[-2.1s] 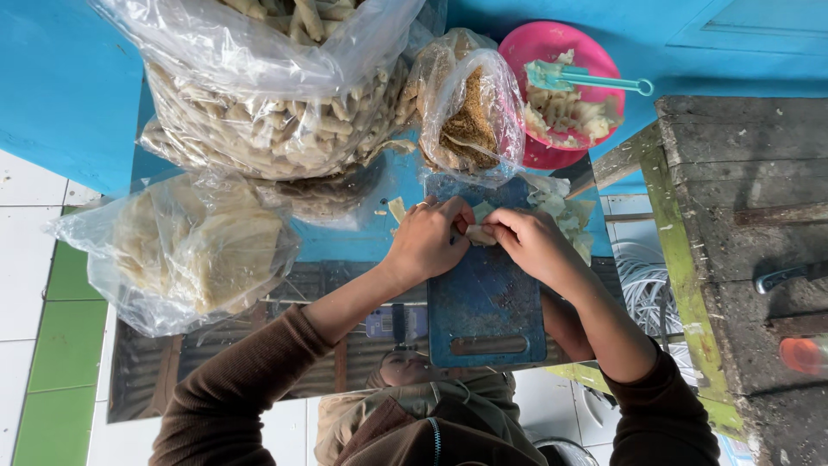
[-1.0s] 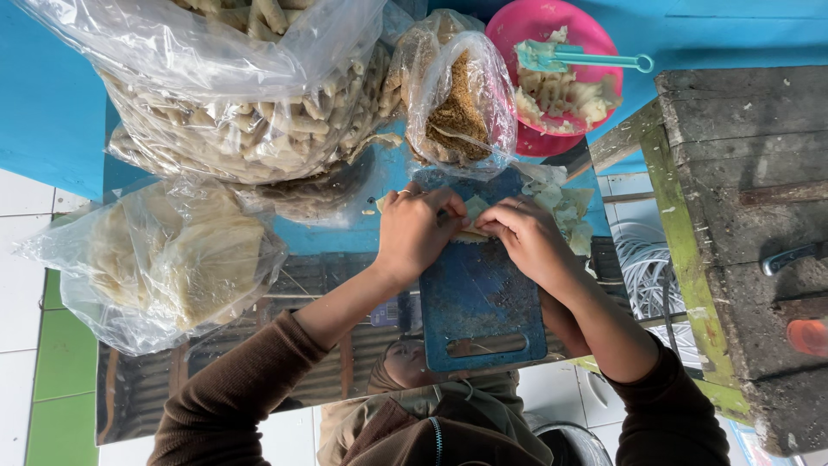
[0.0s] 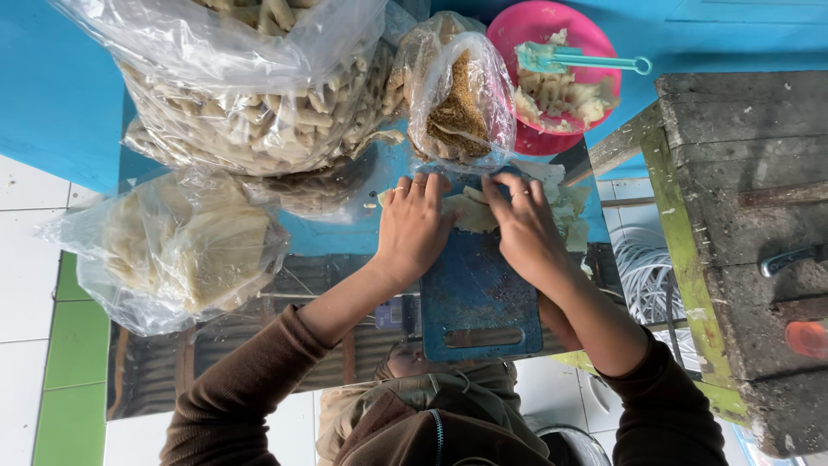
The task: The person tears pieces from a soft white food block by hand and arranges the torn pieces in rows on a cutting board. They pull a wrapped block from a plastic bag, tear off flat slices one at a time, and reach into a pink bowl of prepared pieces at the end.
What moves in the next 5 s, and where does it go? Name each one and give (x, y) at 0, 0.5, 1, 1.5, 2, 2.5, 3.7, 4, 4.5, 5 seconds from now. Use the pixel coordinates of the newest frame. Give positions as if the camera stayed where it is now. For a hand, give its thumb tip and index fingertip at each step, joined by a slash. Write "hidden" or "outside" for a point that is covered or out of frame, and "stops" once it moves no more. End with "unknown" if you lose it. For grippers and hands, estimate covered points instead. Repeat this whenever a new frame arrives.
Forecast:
small rolled pastry wrapper: (475, 195) (496, 174) hidden hidden hidden hidden hidden hidden hidden hidden
pastry wrapper with brown filling: (471, 216) (471, 216) (471, 216) (471, 216) (471, 216) (471, 216) (471, 216) (471, 216) (464, 223) (457, 225)
small metal spoon: hidden hidden hidden (478, 133) (487, 113) (481, 129) (494, 219) (508, 187) (475, 154) (475, 154)
left hand: (458, 209)/(442, 189) (453, 214)/(444, 205) (454, 218)/(443, 196) (447, 215)/(439, 196) (444, 220)/(438, 200) (445, 223)/(439, 200) (447, 234)/(442, 202) (446, 232)/(440, 198) (447, 251)/(440, 215) (443, 243)/(446, 236)
right hand: (507, 217)/(486, 178) (511, 173)/(513, 156) unknown

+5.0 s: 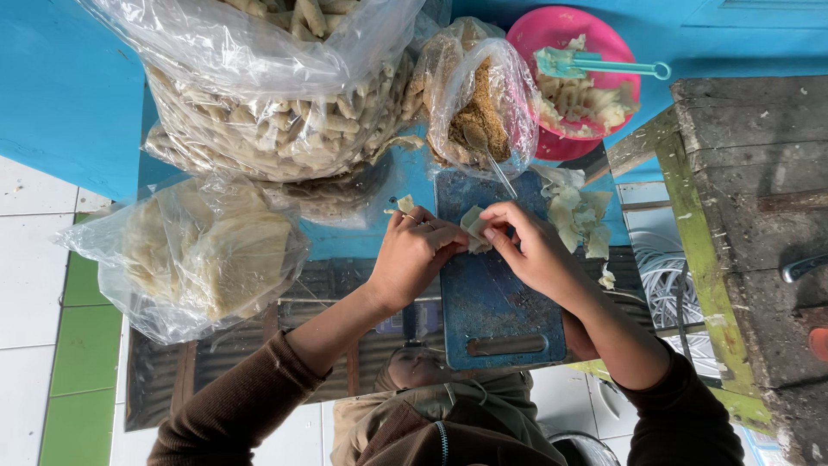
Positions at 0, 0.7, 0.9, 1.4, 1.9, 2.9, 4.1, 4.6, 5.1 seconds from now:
clear plastic bag of pastry wrappers: (204, 254) (204, 254) (204, 254) (204, 254) (204, 254) (204, 254) (310, 279) (330, 269) (329, 269)
pastry wrapper with brown filling: (475, 230) (471, 227) (470, 222) (474, 221) (480, 213) hidden hidden hidden hidden
left hand: (458, 248)/(462, 241) (463, 243)/(457, 233) (459, 226)/(455, 223) (467, 226)/(459, 222) (468, 218)/(464, 215) (182, 260)/(115, 256) (238, 309)/(276, 273) (238, 298)/(272, 268) (239, 301)/(274, 270)
right hand: (485, 237)/(486, 220) (479, 237)/(483, 226) (482, 227)/(483, 219) (485, 223)/(486, 215) (505, 232)/(487, 207) (370, 51)/(370, 44) (374, 156)/(384, 155) (470, 191)/(469, 173) (437, 265)/(418, 246)

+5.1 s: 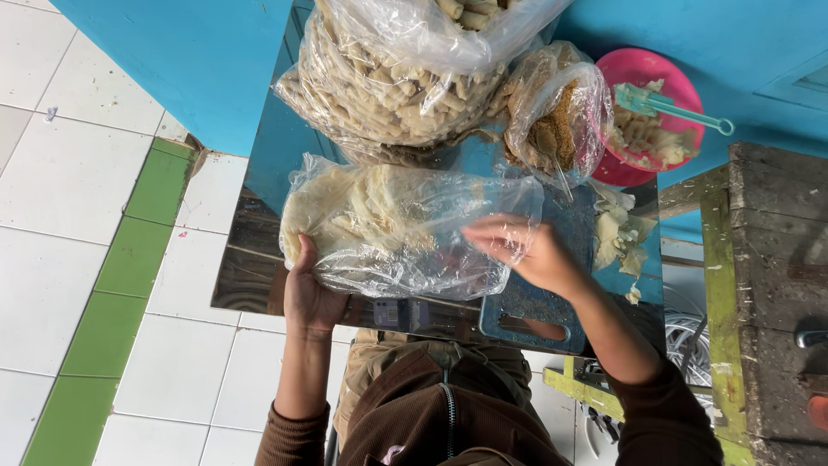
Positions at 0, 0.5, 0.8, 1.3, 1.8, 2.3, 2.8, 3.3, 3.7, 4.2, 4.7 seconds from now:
clear plastic bag of pastry wrappers: (386, 227) (389, 228) (352, 231) (343, 224) (319, 245) (327, 198) (319, 202) stops
stack of pastry wrappers: hidden (429, 199) (517, 195) (493, 232) (493, 232) (493, 232) (492, 231) (463, 238) (471, 208) (443, 176) (473, 202)
blue cutting board: (540, 269) (540, 269) (540, 269) (540, 269) (540, 269) (540, 269) (540, 269) (540, 269) (540, 269) (499, 246) (506, 261)
left hand: (297, 237)/(330, 220) (301, 242)/(331, 222) (262, 258)/(289, 233) (255, 262)/(282, 234) (285, 258)/(313, 238) (308, 199)/(288, 180) (414, 234)/(398, 190) (452, 217)/(448, 157) (452, 193)/(436, 145) (421, 162)/(432, 154) (444, 202)/(460, 183)
right hand: (477, 249)/(464, 229) (446, 212)/(435, 186) (532, 229)/(532, 195) (429, 183)/(437, 151) (348, 325)/(326, 324) (361, 239)/(348, 204) (498, 225)/(512, 205) (438, 233)/(456, 203) (454, 216)/(466, 168) (474, 234)/(489, 193) (525, 215)/(520, 203)

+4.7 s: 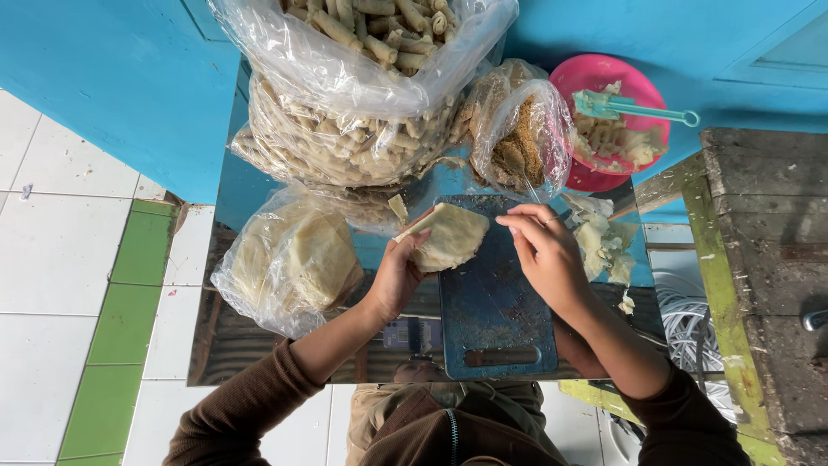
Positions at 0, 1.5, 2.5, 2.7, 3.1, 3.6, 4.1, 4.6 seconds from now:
stack of pastry wrappers: (446, 237) (455, 241) (446, 250) (446, 253) (448, 256) (431, 243) (409, 225) (418, 216)
thin pastry wrapper sheet: hidden hidden (477, 250) (478, 253) (487, 247) (546, 200) (487, 223) (487, 223)
left hand: (424, 232)/(438, 209) (442, 273)/(449, 222) (451, 266)/(440, 222) (452, 267)/(448, 229) (438, 264)/(449, 232) (414, 250)/(426, 216) (403, 229)/(403, 197) (412, 229)/(420, 215)
right hand: (507, 234)/(500, 223) (460, 271)/(465, 257) (465, 265)/(470, 232) (467, 264)/(465, 237) (498, 242)/(491, 231) (551, 200)/(559, 164) (487, 253)/(461, 218) (509, 224)/(508, 217)

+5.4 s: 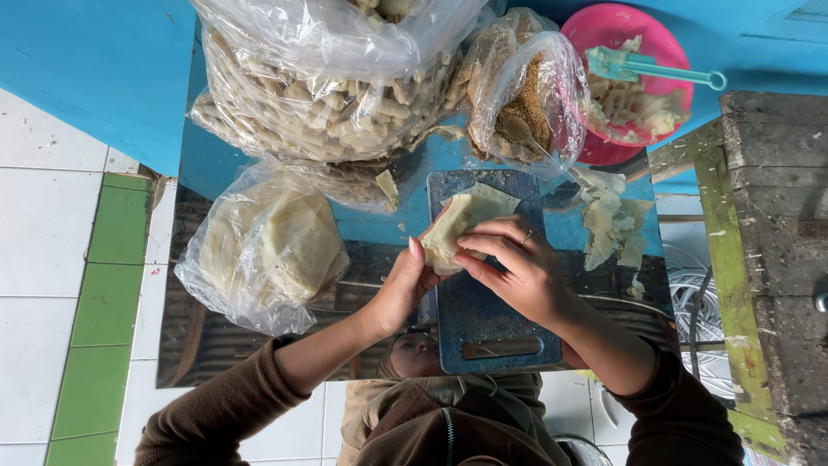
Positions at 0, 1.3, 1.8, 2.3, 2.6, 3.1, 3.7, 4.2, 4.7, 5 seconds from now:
stack of pastry wrappers: (459, 228) (462, 237) (467, 248) (469, 258) (456, 249) (441, 244) (448, 247) (453, 282) (445, 272) (437, 269)
thin pastry wrapper sheet: hidden hidden hidden hidden hidden hidden hidden (502, 258) (497, 238) (513, 223)
left hand: (410, 241)/(450, 214) (467, 328)/(437, 217) (463, 300)/(452, 228) (460, 312)/(454, 237) (438, 268)/(439, 212) (466, 273)/(441, 203) (457, 270)/(431, 200) (466, 278)/(462, 268) (459, 263)/(452, 259) (450, 263)/(444, 261)
right hand: (459, 259)/(465, 240) (473, 277)/(476, 265) (492, 247)/(501, 217) (497, 254)/(503, 239) (484, 276)/(484, 260) (476, 258)/(481, 248) (484, 259)/(471, 238) (493, 246)/(480, 244) (485, 240)/(483, 234) (517, 212)/(509, 210)

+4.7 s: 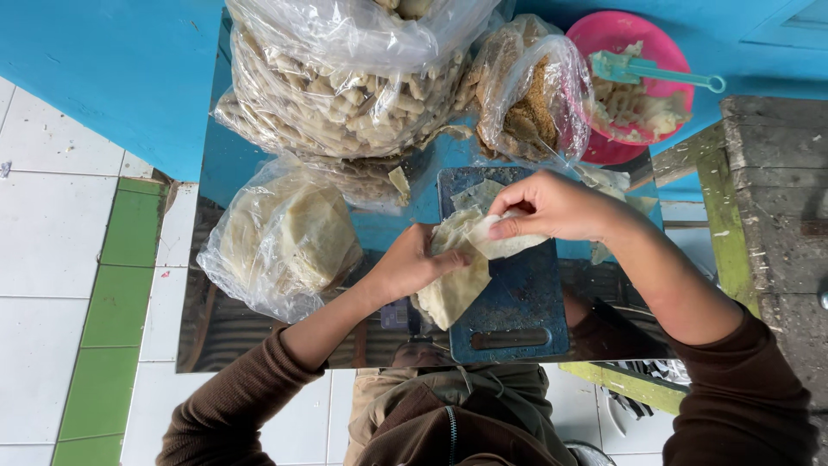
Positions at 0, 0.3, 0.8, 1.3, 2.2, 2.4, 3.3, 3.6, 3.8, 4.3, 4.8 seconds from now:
stack of pastry wrappers: (453, 269) (446, 267) (435, 226) (439, 225) (410, 194) (407, 195) (419, 204) (421, 205) (391, 195) (409, 202) (419, 206)
thin pastry wrapper sheet: (505, 236) (519, 223) (493, 217) (498, 219) (499, 205) (492, 208) (500, 217) (499, 216) (476, 229) (489, 217) (493, 216)
left hand: (467, 260)/(460, 257) (458, 260)/(452, 260) (439, 213)/(436, 209) (444, 214)/(435, 207) (401, 188)/(402, 185) (401, 191)/(401, 183) (415, 198)/(417, 194) (412, 202)/(415, 198) (383, 194)/(389, 187) (401, 198)/(404, 188) (400, 203)/(409, 195)
right hand: (492, 238)/(490, 232) (524, 211)/(515, 210) (501, 223)/(488, 213) (518, 217)/(538, 210) (514, 204)/(513, 191) (508, 219)/(509, 204) (510, 204)/(517, 193) (504, 204)/(510, 194) (498, 224)/(497, 212) (503, 207)/(510, 190) (507, 205)/(515, 186)

